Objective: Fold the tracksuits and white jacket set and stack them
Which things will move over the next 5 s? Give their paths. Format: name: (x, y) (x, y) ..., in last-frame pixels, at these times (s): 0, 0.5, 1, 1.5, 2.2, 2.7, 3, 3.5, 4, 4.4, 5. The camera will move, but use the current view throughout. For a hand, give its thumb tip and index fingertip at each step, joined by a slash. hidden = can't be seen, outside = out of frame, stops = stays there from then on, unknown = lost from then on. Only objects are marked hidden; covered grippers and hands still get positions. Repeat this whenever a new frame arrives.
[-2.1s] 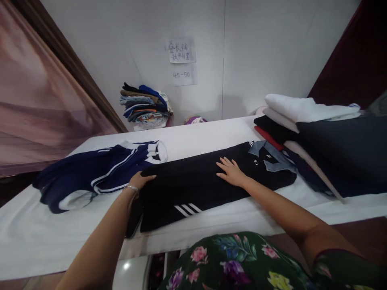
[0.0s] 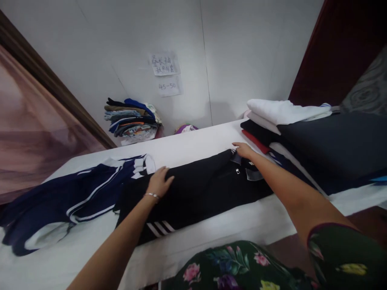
left hand: (171, 177)/(168, 168) (192, 185)/(189, 175) unknown
right hand: (236, 149)/(231, 144) (235, 152)/(230, 150) (234, 161)/(234, 157) (247, 159)/(243, 158) (230, 151)/(228, 147) (219, 163)/(220, 156) (221, 161)/(222, 153) (241, 146)/(237, 143) (235, 150)/(235, 151) (235, 147)/(235, 144) (258, 155)/(254, 153)

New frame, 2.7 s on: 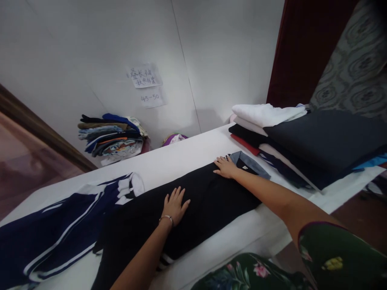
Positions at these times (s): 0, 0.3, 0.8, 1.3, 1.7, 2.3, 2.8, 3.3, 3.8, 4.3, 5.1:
right hand: (214, 172)/(214, 164) (216, 170)/(215, 161) (233, 151)/(228, 148) (227, 156)/(228, 157) (227, 153)/(227, 150) (251, 159)/(247, 157) (243, 187)/(239, 178) (231, 167)/(229, 163) (230, 165)/(226, 162) (219, 166)/(218, 160) (224, 161)/(226, 154)

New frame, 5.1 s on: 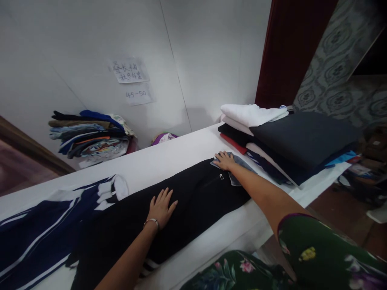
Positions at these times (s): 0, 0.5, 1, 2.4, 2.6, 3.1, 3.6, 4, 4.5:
black polo shirt with grey collar and white stripes: (172, 209) (172, 210) (179, 208) (204, 204) (204, 202) (204, 206) (191, 207) (193, 206) (198, 204)
right hand: (213, 162)/(215, 155) (209, 163)/(210, 157) (238, 166)/(243, 163) (195, 204)/(192, 191) (197, 204)/(193, 192) (192, 216)/(187, 204) (187, 213)/(183, 197) (193, 208)/(190, 194) (179, 206)/(174, 189)

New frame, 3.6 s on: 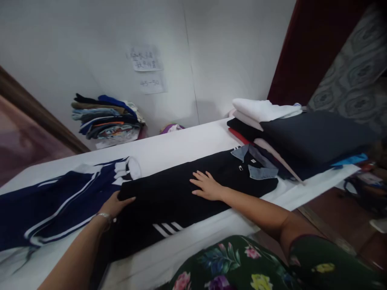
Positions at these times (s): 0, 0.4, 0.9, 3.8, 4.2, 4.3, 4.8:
black polo shirt with grey collar and white stripes: (197, 190) (198, 190) (204, 186) (207, 184) (197, 191) (200, 189) (201, 190)
left hand: (135, 196)/(127, 192) (133, 190)/(127, 187) (147, 170)/(135, 160) (181, 170)/(178, 168) (166, 184)/(157, 183) (169, 186)/(158, 182) (180, 183)/(170, 174)
right hand: (193, 193)/(190, 181) (198, 191)/(196, 179) (188, 185)/(184, 171) (231, 170)/(230, 156) (220, 174)/(221, 158) (223, 175)/(225, 159) (213, 170)/(212, 157)

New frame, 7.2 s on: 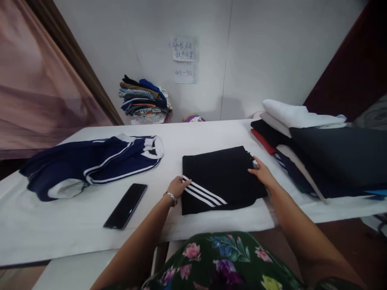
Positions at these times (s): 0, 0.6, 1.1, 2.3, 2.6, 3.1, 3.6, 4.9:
black polo shirt with grey collar and white stripes: (221, 179) (217, 182) (216, 185) (219, 178) (217, 175) (215, 174) (217, 175) (217, 178)
left hand: (190, 178)/(185, 182) (206, 165)/(199, 158) (206, 167)/(200, 160) (190, 177)/(183, 167) (195, 204)/(198, 189) (188, 199)/(198, 191) (191, 205)/(202, 192) (203, 186)/(200, 173)
right hand: (247, 168)/(253, 156) (224, 157)/(227, 149) (230, 157)/(234, 151) (266, 183)/(264, 175) (252, 201)/(247, 187) (250, 199)/(242, 192) (247, 199)/(238, 193) (229, 170)/(232, 161)

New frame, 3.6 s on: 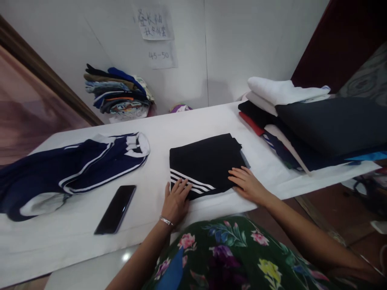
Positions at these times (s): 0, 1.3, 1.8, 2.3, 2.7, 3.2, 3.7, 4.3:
left hand: (182, 199)/(192, 184) (193, 177)/(189, 165) (191, 155)/(182, 150) (189, 153)/(181, 149) (174, 157)/(171, 159) (177, 153)/(173, 149) unknown
right hand: (237, 183)/(228, 178) (218, 157)/(221, 148) (218, 142)/(223, 136) (226, 140)/(230, 134) (239, 149)/(244, 143) (231, 148)/(235, 138) (231, 148)/(233, 139) (213, 147)/(218, 139)

